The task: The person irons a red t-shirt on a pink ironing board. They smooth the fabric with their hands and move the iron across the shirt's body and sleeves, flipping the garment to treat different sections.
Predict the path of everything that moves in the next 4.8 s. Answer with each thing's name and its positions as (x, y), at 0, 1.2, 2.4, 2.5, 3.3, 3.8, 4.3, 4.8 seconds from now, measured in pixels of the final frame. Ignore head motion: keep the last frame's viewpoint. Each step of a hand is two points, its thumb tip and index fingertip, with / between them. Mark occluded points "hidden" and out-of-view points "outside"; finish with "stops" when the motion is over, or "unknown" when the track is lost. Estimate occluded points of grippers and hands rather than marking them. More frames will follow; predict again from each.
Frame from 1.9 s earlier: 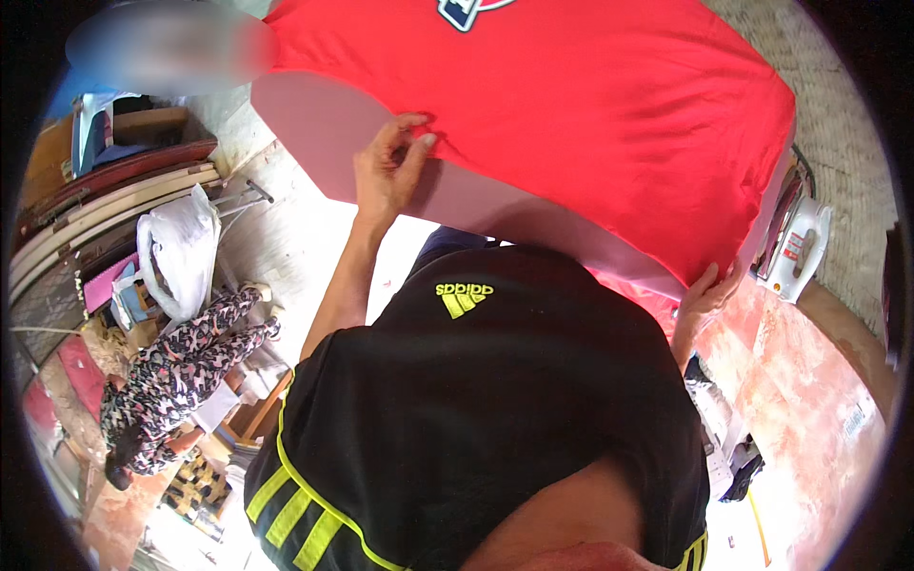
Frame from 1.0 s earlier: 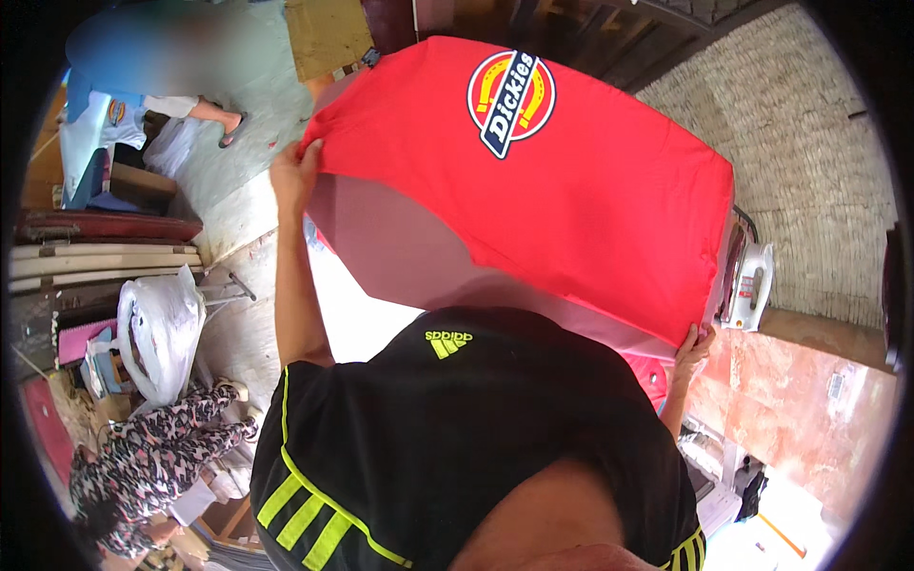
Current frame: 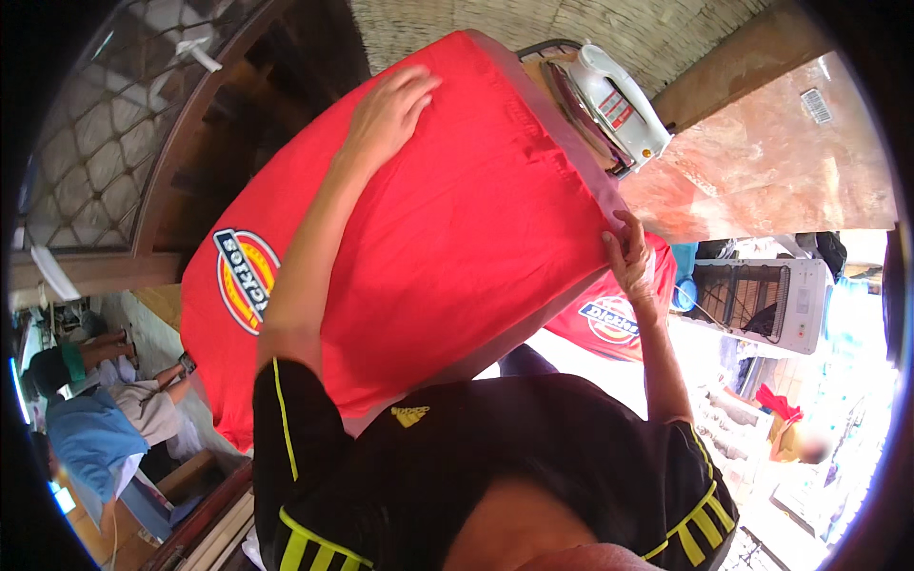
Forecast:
red Dickies t-shirt: (393, 236) (381, 266) (371, 271) (374, 274) (362, 282) (341, 292) (345, 267) (337, 273)
left hand: (424, 95)/(435, 79) (544, 245)/(517, 199) (378, 365)/(342, 359) (367, 387)/(335, 390) (365, 404)/(366, 412) (233, 408)/(231, 418) (231, 405)/(217, 414) (276, 364)/(236, 362)
right hand: (607, 235)/(618, 213) (463, 159)/(454, 131) (370, 316)/(338, 283) (380, 330)/(345, 302) (368, 388)/(330, 365) (358, 410)/(314, 389) (294, 416)/(256, 394) (376, 281)/(365, 224)

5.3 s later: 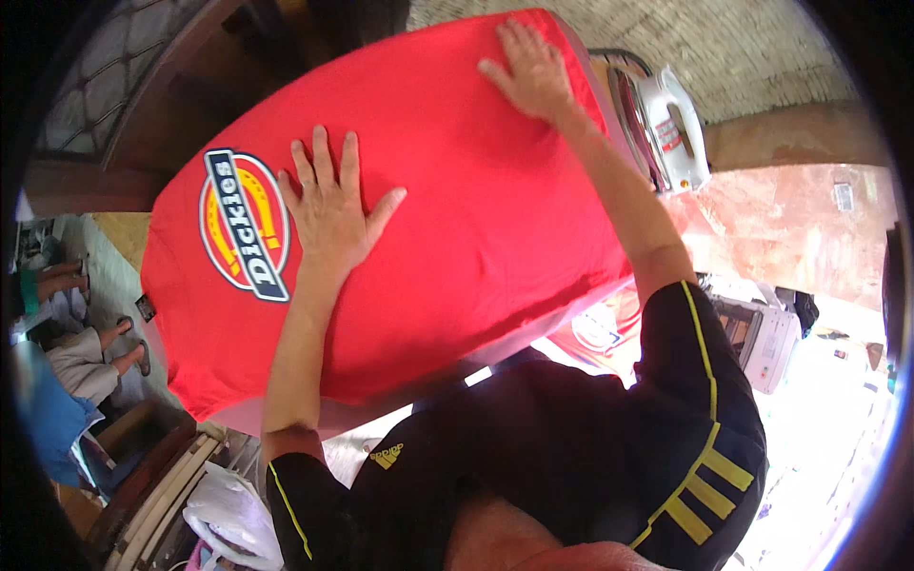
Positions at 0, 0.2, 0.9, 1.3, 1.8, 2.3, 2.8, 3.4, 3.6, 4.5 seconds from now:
red Dickies t-shirt: (386, 221) (416, 209) (428, 234) stops
white clothes iron: (663, 131) (663, 131) (663, 131) (664, 135) (601, 137) (636, 235) (592, 204) (556, 225) (563, 256) (353, 156)
left hand: (396, 190)/(351, 133) (432, 162)/(396, 104) (608, 284)/(615, 234) (603, 322)/(620, 274) (598, 314)/(619, 274) (597, 300)/(599, 290) (508, 271)/(474, 235) (504, 273)/(470, 241) (501, 275)/(470, 244) (280, 221)/(244, 205)
right hand: (478, 67)/(501, 26) (494, 71)/(519, 33) (664, 145)/(697, 119) (672, 102)/(672, 113) (600, 98)/(604, 66) (645, 202)/(650, 173) (588, 150)/(598, 137) (547, 198)/(561, 175) (559, 236)/(570, 217) (299, 119)/(328, 111)

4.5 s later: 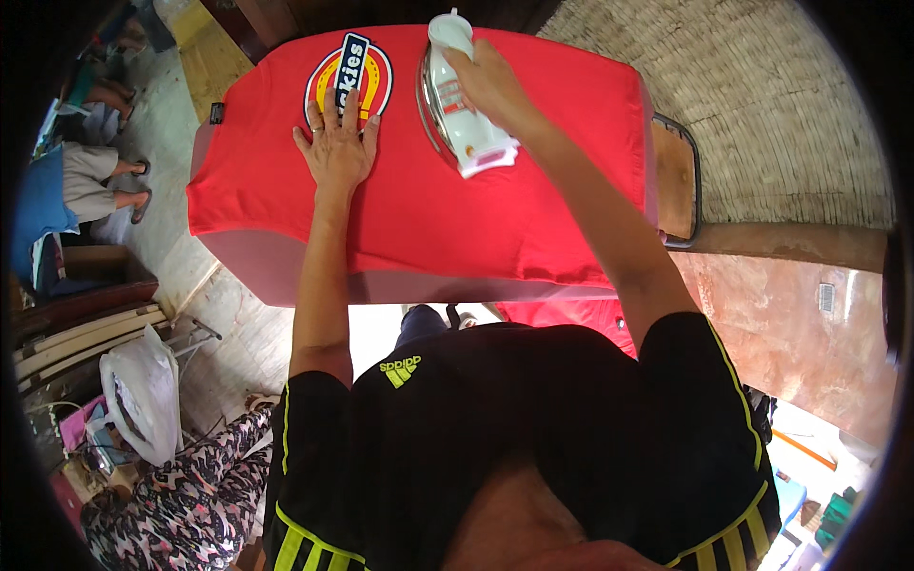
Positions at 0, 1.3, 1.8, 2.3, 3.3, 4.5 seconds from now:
white clothes iron: (463, 100) (620, 101) (654, 122) (602, 156) (476, 141) (394, 224)
left hand: (375, 118)/(352, 92) (372, 124)/(350, 93) (368, 125)/(347, 94) (364, 123)/(342, 92) (360, 129)/(341, 98) (265, 169)/(236, 156)
right hand: (447, 50)/(464, 61) (632, 65)/(650, 65) (672, 89)/(682, 98) (608, 131)/(616, 128) (469, 109)/(490, 110) (369, 218)/(394, 201)

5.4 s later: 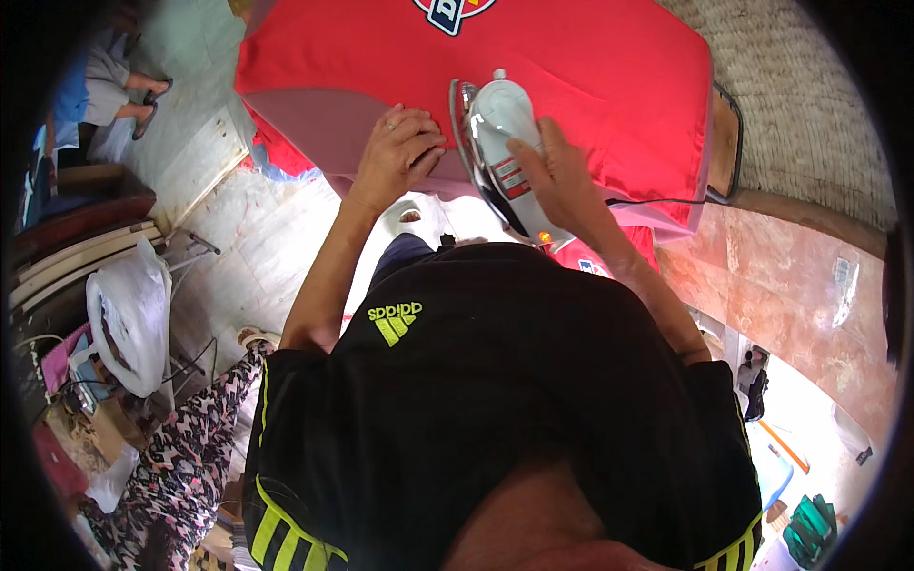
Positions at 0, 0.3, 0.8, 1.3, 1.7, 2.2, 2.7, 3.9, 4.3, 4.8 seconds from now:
red Dickies t-shirt: (514, 79) (514, 79) (530, 75) (523, 78) (524, 64) (537, 72) (527, 75) (512, 70) stops
white clothes iron: (503, 157) (491, 129) (451, 120) (315, 72) (296, 58) (384, 74) (466, 121) (384, 53) (579, 135) (652, 180)
left hand: (435, 153)/(438, 140) (300, 54)/(277, 47) (259, 44)/(249, 59) (250, 61)/(249, 73) (233, 98)/(241, 93) (264, 43)/(253, 52) (264, 39)/(252, 50) (300, 58)/(301, 49) (338, 73)/(332, 60) (224, 136)/(218, 130)
right hand: (513, 138)/(531, 138) (496, 115)/(510, 105) (459, 111)/(474, 105) (305, 57)/(329, 51) (271, 40)/(294, 28) (371, 58)/(392, 51) (471, 108)/(486, 104) (385, 39)/(408, 33) (601, 112)/(600, 116) (680, 170)/(672, 163)

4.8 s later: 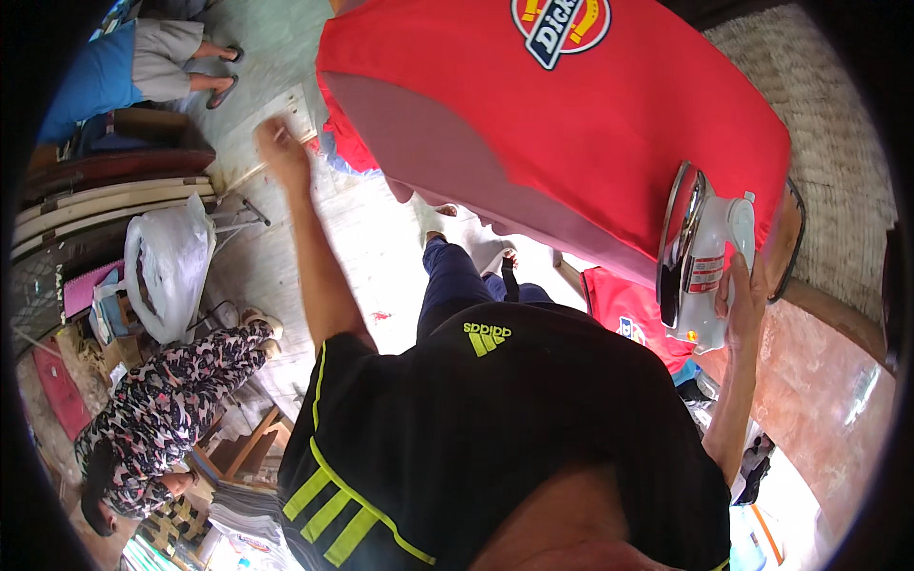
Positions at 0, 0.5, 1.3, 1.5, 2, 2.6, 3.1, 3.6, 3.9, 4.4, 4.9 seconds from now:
white clothes iron: (706, 257) (702, 231) (651, 131) (645, 87) (612, 116) (568, 166) (687, 125) (675, 242) (681, 201) (646, 225) (696, 212)
left hand: (287, 127)/(282, 120) (394, 88)/(384, 82) (495, 90)/(482, 50) (537, 115)/(519, 59) (517, 140)/(520, 109) (500, 166)/(505, 155) (574, 174)/(580, 136) (596, 159)/(592, 110) (569, 148)/(548, 98) (512, 127)/(497, 88) (514, 139)/(499, 99)
right hand: (735, 252)/(729, 242) (733, 226)/(726, 223) (669, 105)/(669, 122) (666, 41)/(661, 58) (635, 83)/(641, 98) (572, 177)/(579, 165) (716, 61)/(715, 73) (686, 243)/(693, 235) (696, 176)/(696, 167) (645, 224)/(646, 203) (710, 204)/(709, 206)

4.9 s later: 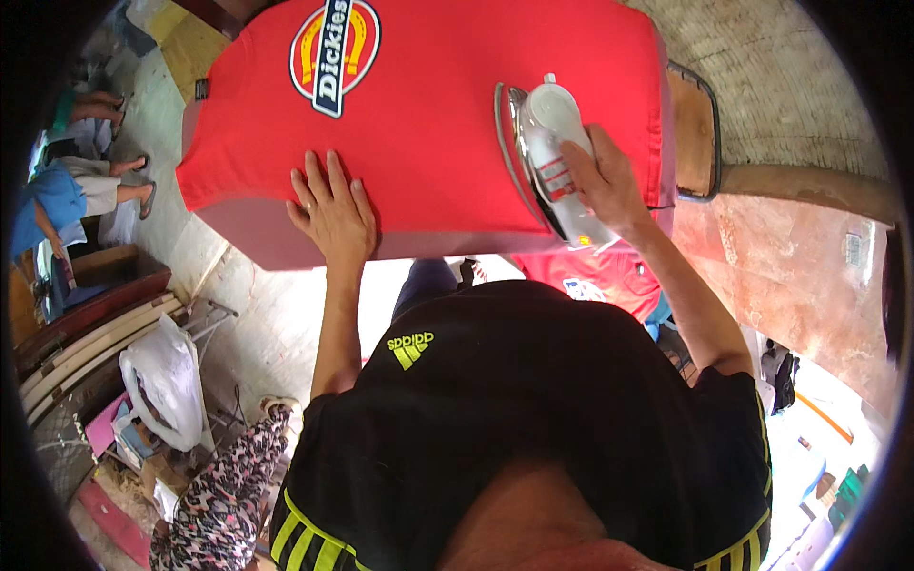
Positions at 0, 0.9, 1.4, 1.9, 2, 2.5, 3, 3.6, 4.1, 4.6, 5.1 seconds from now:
white clothes iron: (554, 164) (452, 11) (655, 73) (655, 93) (660, 97) (655, 131) (662, 171) (644, 198) (623, 234) (588, 176) (558, 167)
left hand: (356, 181)/(329, 153) (439, 120)/(420, 74) (450, 155)/(445, 101) (445, 144)/(442, 93) (469, 152)/(469, 99) (619, 234)/(623, 222) (587, 208)/(586, 172) (483, 189)/(461, 139) (485, 184)/(461, 134) (490, 181)/(466, 133) (479, 177)/(459, 136)
right hand: (563, 150)/(572, 150) outside (675, 51)/(686, 47) (674, 49)/(689, 52) (673, 47)/(689, 48) (666, 59)/(668, 59) (684, 104)/(683, 99) (663, 154)/(670, 133) (634, 213)/(638, 192) (600, 158)/(593, 130) (562, 129)/(571, 129)

